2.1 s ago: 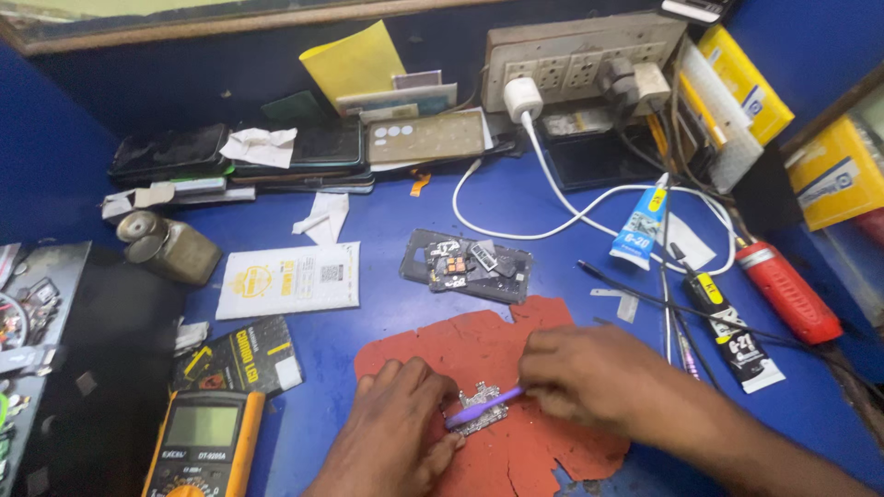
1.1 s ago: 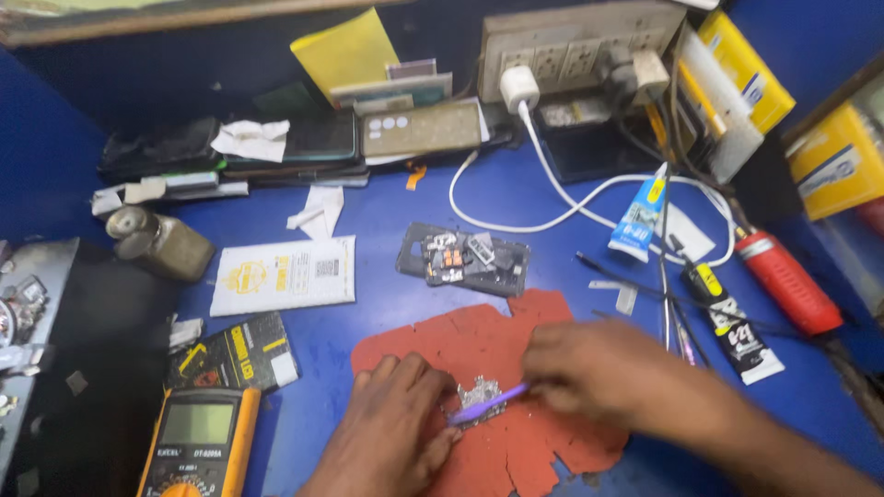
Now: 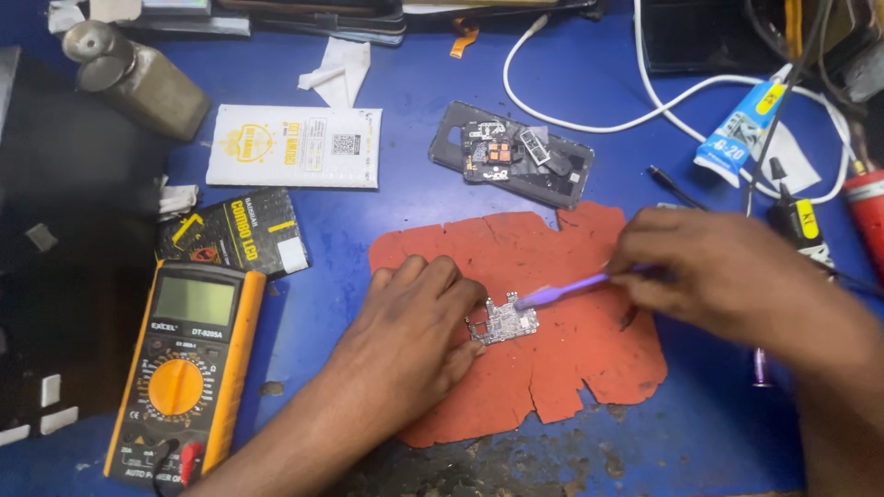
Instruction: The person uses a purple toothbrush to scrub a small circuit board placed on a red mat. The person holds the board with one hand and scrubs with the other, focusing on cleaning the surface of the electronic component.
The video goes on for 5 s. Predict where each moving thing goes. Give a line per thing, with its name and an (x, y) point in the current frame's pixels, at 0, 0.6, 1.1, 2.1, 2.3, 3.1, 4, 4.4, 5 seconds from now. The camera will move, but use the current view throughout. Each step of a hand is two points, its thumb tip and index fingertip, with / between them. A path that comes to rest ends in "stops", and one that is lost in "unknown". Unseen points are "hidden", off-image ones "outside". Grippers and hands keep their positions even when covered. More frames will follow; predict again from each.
purple toothbrush: (577, 286) (570, 289) (530, 319) (537, 315) (536, 303) (567, 300) (543, 316) (574, 291) (556, 304)
right hand: (620, 303)/(609, 284) (609, 302)/(604, 285) (600, 323)/(597, 309) (597, 320)/(588, 302) (598, 307)/(593, 287) (612, 315)/(604, 296) (601, 325)/(590, 305) (610, 305)/(606, 288) (601, 316)/(586, 294)

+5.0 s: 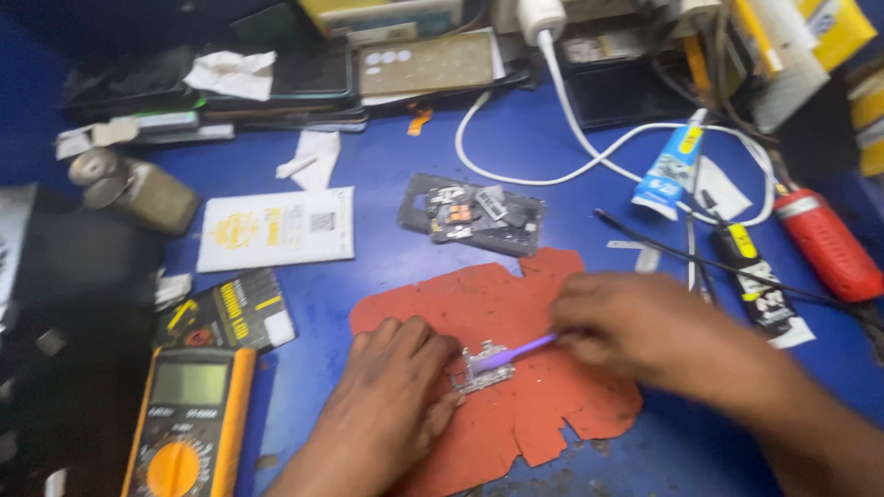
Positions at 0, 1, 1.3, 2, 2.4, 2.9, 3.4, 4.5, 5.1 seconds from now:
purple toothbrush: (525, 349) (541, 341) (524, 353) (528, 358) (505, 359) (520, 350) (506, 351) (496, 359) (506, 352)
right hand: (567, 357)/(551, 337) (576, 355)/(570, 329) (568, 361)/(553, 341) (573, 361)/(559, 346) (555, 361)/(551, 346) (564, 356)/(552, 337) (550, 353)/(544, 337) (557, 363)/(545, 346) (560, 355)/(552, 338)

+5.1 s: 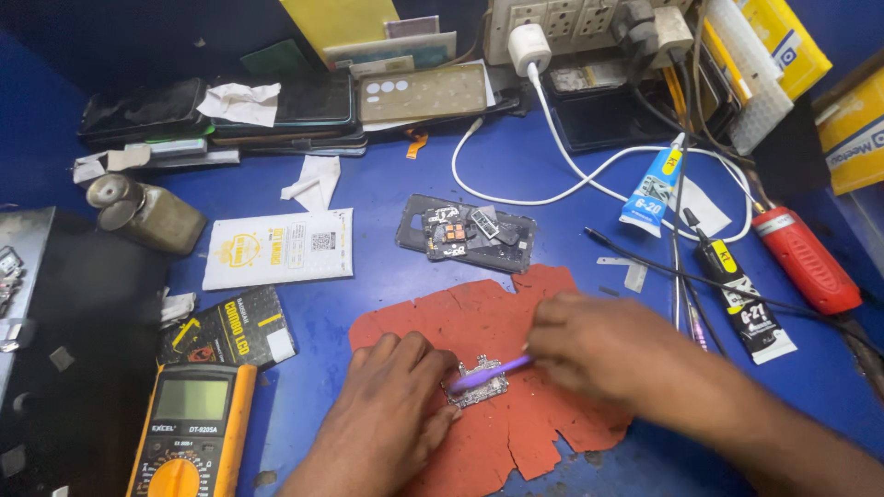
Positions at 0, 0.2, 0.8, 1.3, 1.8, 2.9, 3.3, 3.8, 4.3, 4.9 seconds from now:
purple toothbrush: (501, 369) (521, 352) (493, 365) (516, 358) (492, 377) (506, 377) (518, 369) (492, 385) (518, 358) (495, 376)
right hand: (554, 371)/(546, 355) (555, 367)/(535, 341) (544, 363)/(540, 354) (558, 364)/(546, 348) (550, 373)/(534, 359) (558, 376)/(549, 364) (559, 378)/(550, 361) (553, 382)/(546, 367) (564, 369)/(544, 351) (551, 376)/(533, 361)

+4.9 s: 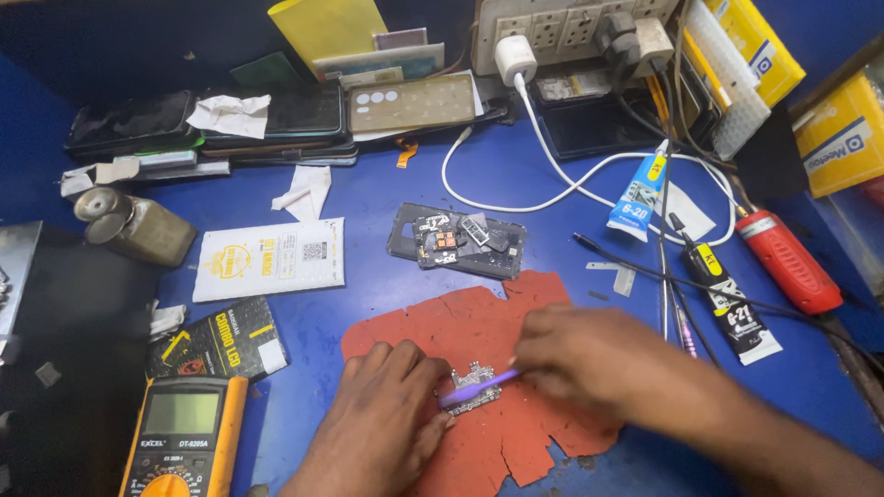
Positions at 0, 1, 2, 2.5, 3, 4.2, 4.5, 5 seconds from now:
purple toothbrush: (490, 382) (488, 376) (493, 394) (514, 383) (484, 380) (517, 367) (499, 380) (502, 371)
left hand: (441, 426)/(448, 372) (446, 421)/(445, 378) (433, 422)/(444, 374) (418, 413)/(444, 376) (441, 415)/(445, 373) stops
right hand: (546, 381)/(528, 367) (552, 376)/(530, 364) (557, 390)/(539, 381) (568, 391)/(542, 373) (553, 385)/(528, 369) stops

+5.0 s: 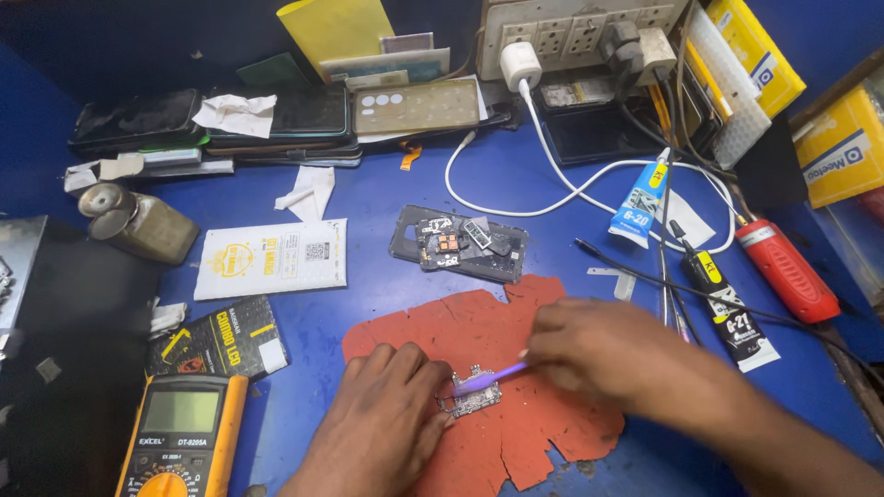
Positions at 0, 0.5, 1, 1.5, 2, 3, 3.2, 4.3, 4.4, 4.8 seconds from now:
purple toothbrush: (500, 374) (489, 382) (506, 370) (478, 390) (507, 378) (509, 367) (523, 321) (505, 368) stops
left hand: (442, 422)/(446, 377) (442, 420)/(446, 377) (440, 422)/(445, 379) (440, 423)/(443, 378) (440, 424)/(447, 375) (445, 428)/(443, 388) (445, 407)/(438, 397) (457, 427)/(457, 376) (450, 425)/(461, 384) (452, 422)/(458, 387)
right hand: (551, 383)/(536, 369) (545, 385)/(527, 373) (552, 381)/(535, 365) (544, 391)/(516, 377) (549, 388)/(533, 373) (563, 368)/(540, 350) (574, 323)/(559, 302) (539, 380)/(528, 357) (545, 385)/(534, 370) (557, 377)/(523, 358)

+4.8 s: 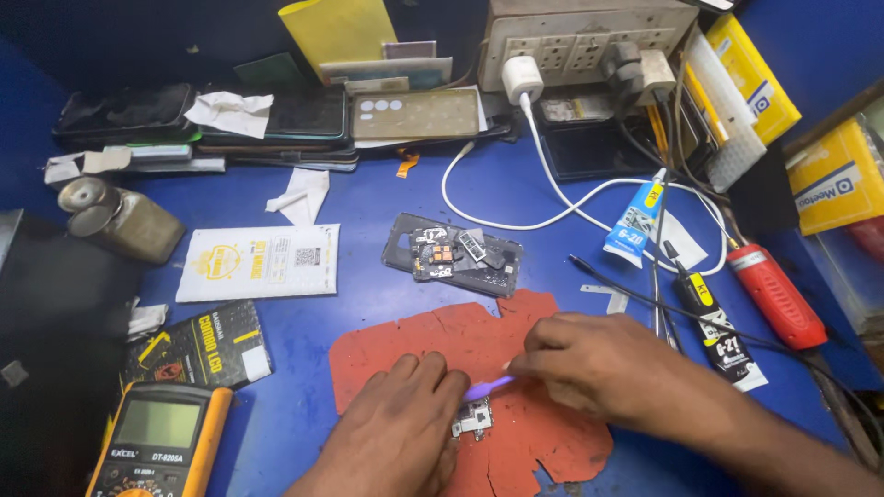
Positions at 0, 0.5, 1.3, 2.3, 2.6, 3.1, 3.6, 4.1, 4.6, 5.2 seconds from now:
purple toothbrush: (496, 384) (494, 398) (481, 401) (480, 405) (480, 405) (501, 384) (493, 396) (497, 399) (476, 414) (487, 406)
orange and black multimeter: (155, 451) (155, 451) outside hidden hidden hidden hidden hidden hidden hidden
left hand: (441, 436)/(449, 401) (463, 418)/(439, 408) outside outside/(149, 457) (211, 464)/(176, 410) (401, 484)/(414, 399) (456, 448)/(456, 404) (443, 438)/(453, 396) (439, 451)/(454, 393) (444, 447)/(461, 390)
right hand: (549, 394)/(516, 373) (556, 404)/(528, 392) (540, 413)/(505, 397) (540, 411)/(506, 401) (547, 407)/(513, 399) (564, 389)/(542, 373) (546, 408)/(525, 396) (544, 412)/(521, 402) (549, 420)/(523, 403) (553, 405)/(533, 394)

